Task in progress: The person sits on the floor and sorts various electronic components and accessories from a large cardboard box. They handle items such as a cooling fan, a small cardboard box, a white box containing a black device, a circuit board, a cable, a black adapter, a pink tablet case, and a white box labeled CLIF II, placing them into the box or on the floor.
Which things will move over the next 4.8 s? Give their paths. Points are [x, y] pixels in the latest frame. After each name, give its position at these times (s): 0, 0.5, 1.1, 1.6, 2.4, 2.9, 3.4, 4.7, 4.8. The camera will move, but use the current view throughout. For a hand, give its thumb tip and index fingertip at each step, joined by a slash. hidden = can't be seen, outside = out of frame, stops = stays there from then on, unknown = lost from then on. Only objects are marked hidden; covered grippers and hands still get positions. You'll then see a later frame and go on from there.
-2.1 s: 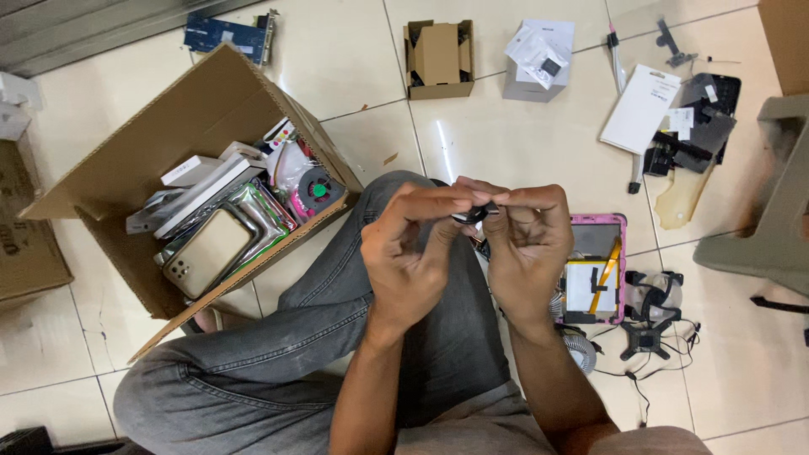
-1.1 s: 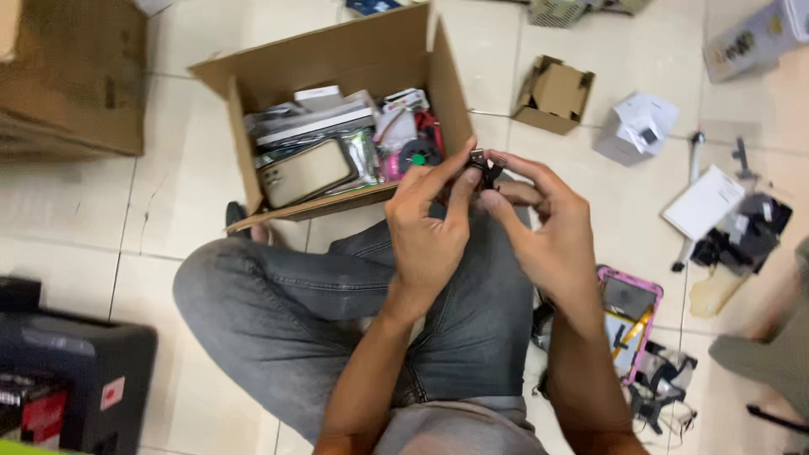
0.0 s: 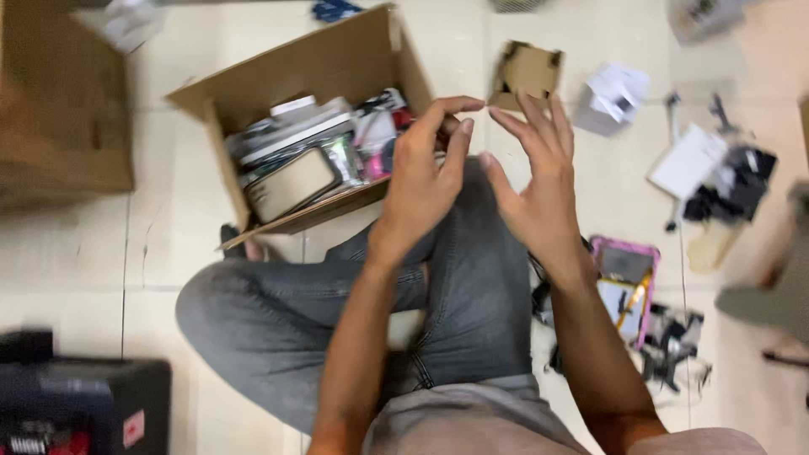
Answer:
tower CPU cooler with square black fan: [541, 301] [541, 301] [560, 255] [541, 254] stops
white CLIF II box: [609, 101] [609, 101] [609, 101] [609, 101] [597, 115] [602, 133] [594, 133] [593, 79] [593, 79]
small plastic bag with black part: [617, 92] [617, 92] [617, 92] [617, 92] [607, 116] [600, 132] [593, 133] [602, 68] [602, 68]
left hand: [467, 125]/[482, 104] [585, 219]/[580, 195] [565, 227]/[551, 206] [574, 161]/[574, 144] [576, 95]/[579, 108] [559, 122]/[543, 120] [568, 134]/[551, 130] [611, 172]/[605, 168] [611, 178]/[606, 173]
right hand: [485, 156]/[492, 112] [605, 265]/[647, 239] [575, 257]/[581, 264] [594, 131]/[633, 118] [627, 121]/[613, 109] [582, 138]/[644, 115] [579, 148]/[620, 127] [647, 173]/[690, 175] [654, 162]/[714, 170]

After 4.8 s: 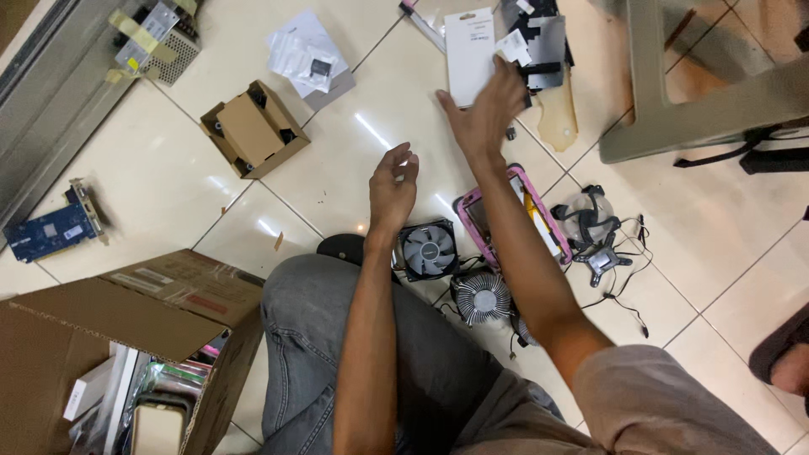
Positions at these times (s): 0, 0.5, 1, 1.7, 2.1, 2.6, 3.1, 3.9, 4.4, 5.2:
tower CPU cooler with square black fan: [427, 250] [427, 250] [427, 250] [427, 250] [427, 250] [433, 244] [391, 196] [383, 201] [390, 191] [367, 208]
flat white retail package: [470, 56] [434, 84] [413, 111] [385, 93] stops
left hand: [412, 157]/[410, 144] [396, 146]/[400, 136] [376, 143]/[382, 139] [427, 181]/[424, 166] [440, 199]/[430, 178] [460, 285]/[431, 212] [435, 221]/[407, 187] [420, 249]/[431, 218] [429, 218]/[365, 199] [299, 260]/[371, 233]
right hand: [442, 92]/[496, 57] [443, 105]/[456, 83] [405, 135]/[431, 102] [436, 170]/[453, 138] [493, 154]/[501, 128] [491, 252]/[513, 196] [508, 248]/[538, 194] [459, 253]/[460, 232] [457, 250]/[461, 238] [374, 347]/[351, 344]

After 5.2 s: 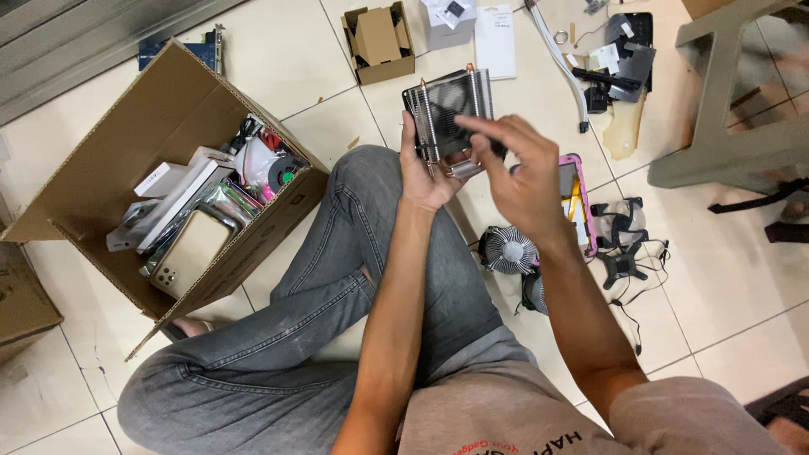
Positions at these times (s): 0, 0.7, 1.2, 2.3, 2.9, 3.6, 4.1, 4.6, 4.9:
tower CPU cooler with square black fan: [451, 116] [445, 117] [390, 126] [245, 149] [158, 154] [149, 157] [148, 155] [150, 191] [133, 217]
left hand: [398, 113]/[457, 122] [418, 126]/[439, 107] [425, 158]/[319, 117] [278, 239]/[147, 192] [108, 251]/[68, 226] [122, 255]/[61, 242] [131, 252]/[61, 244] [158, 227]/[128, 180] [101, 264]/[143, 207]
right hand: [472, 135]/[458, 122] [464, 133]/[491, 82] [410, 154]/[436, 63] [222, 113]/[227, 79] [76, 137]/[123, 136] [52, 133]/[106, 153] [55, 142]/[98, 138] [72, 223]/[38, 140] [91, 249]/outside

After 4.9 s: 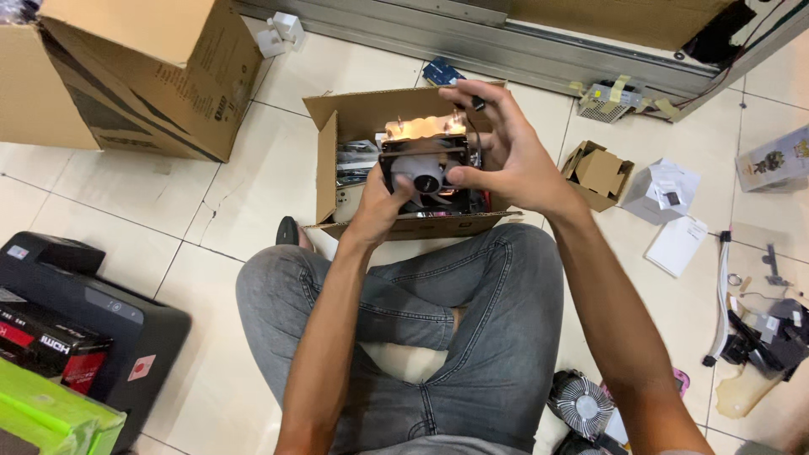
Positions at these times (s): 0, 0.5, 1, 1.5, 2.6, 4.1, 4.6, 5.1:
tower CPU cooler with square black fan: [427, 164] [398, 153] [429, 156] [419, 139] [464, 179] [466, 184] stops
left hand: [405, 177]/[423, 161] [343, 134]/[414, 128] [382, 128]/[433, 141] [375, 112]/[432, 119] [449, 160]/[439, 184] [474, 210]/[457, 154] stops
right hand: [451, 173]/[457, 86] [531, 112]/[524, 86] [503, 106]/[517, 62] [493, 122]/[480, 103] [477, 158]/[484, 159] [480, 193]/[492, 174] [467, 153]/[465, 157] [474, 164]/[468, 166]

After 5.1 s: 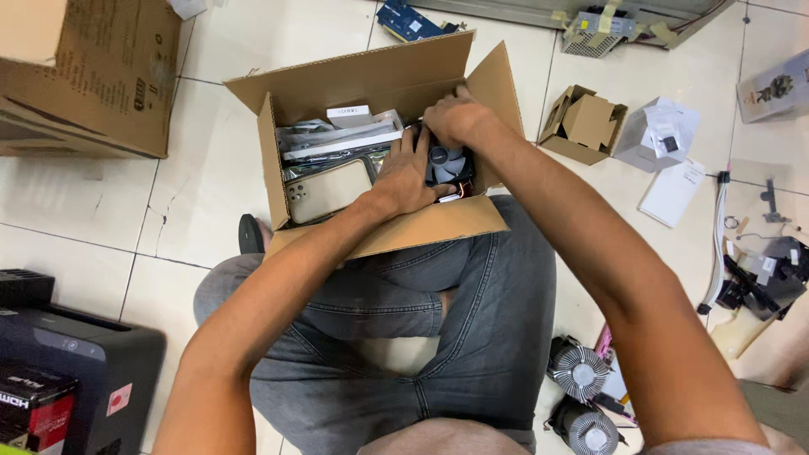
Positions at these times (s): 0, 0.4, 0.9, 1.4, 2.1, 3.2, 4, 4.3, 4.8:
opened tablet in pink case: [612, 373] [612, 373] [612, 373] [612, 373] [718, 383] [353, 138] [334, 172] [338, 166] [321, 170]
round finned CPU cooler: [580, 372] [580, 372] [580, 372] [569, 374] [588, 325] [572, 325] stops
left hand: [454, 194]/[427, 127] [458, 191]/[432, 132] [646, 368]/[670, 324] [567, 376]/[606, 354] [586, 341]/[618, 315] [322, 184]/[324, 159] [312, 231]/[285, 124] [304, 197]/[294, 129] [644, 195]/[650, 175]
right hand: [451, 131]/[445, 133] [440, 135]/[430, 125] [691, 353]/[716, 333] [577, 406]/[599, 378] [603, 342]/[688, 351] [337, 158]/[371, 133] [340, 220]/[302, 130] [330, 211]/[313, 135] [635, 199]/[671, 183]

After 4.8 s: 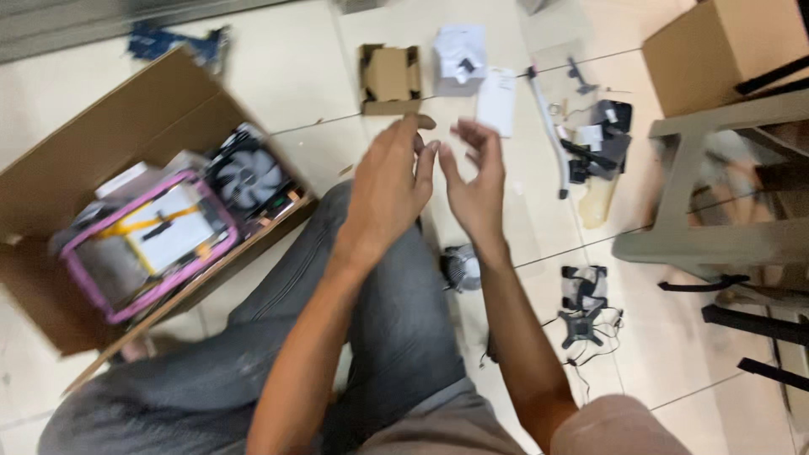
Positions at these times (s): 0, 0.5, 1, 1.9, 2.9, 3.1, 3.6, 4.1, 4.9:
white CLIF II box: [459, 61] [459, 61] [471, 60] [113, 185] [137, 224] [143, 227] [121, 233] [18, 223] [114, 186]
small plastic bag with black part: [460, 58] [460, 58] [483, 62] [108, 235] [149, 242] [130, 237] [120, 253] [159, 153] hidden
left hand: [430, 151]/[427, 129] [448, 118]/[429, 80] [460, 100]/[456, 66] [38, 283]/outside [77, 316]/[93, 263] [84, 320]/[92, 263] [57, 315]/[82, 262] outside [60, 245]/[46, 216]
right hand: [438, 151]/[457, 124] [450, 81]/[491, 55] [468, 74]/[505, 39] [145, 267]/[169, 244] [157, 289]/[172, 274] [135, 294]/[171, 285] [132, 303]/[145, 270] [193, 132]/[167, 131] [35, 150]/[85, 142]

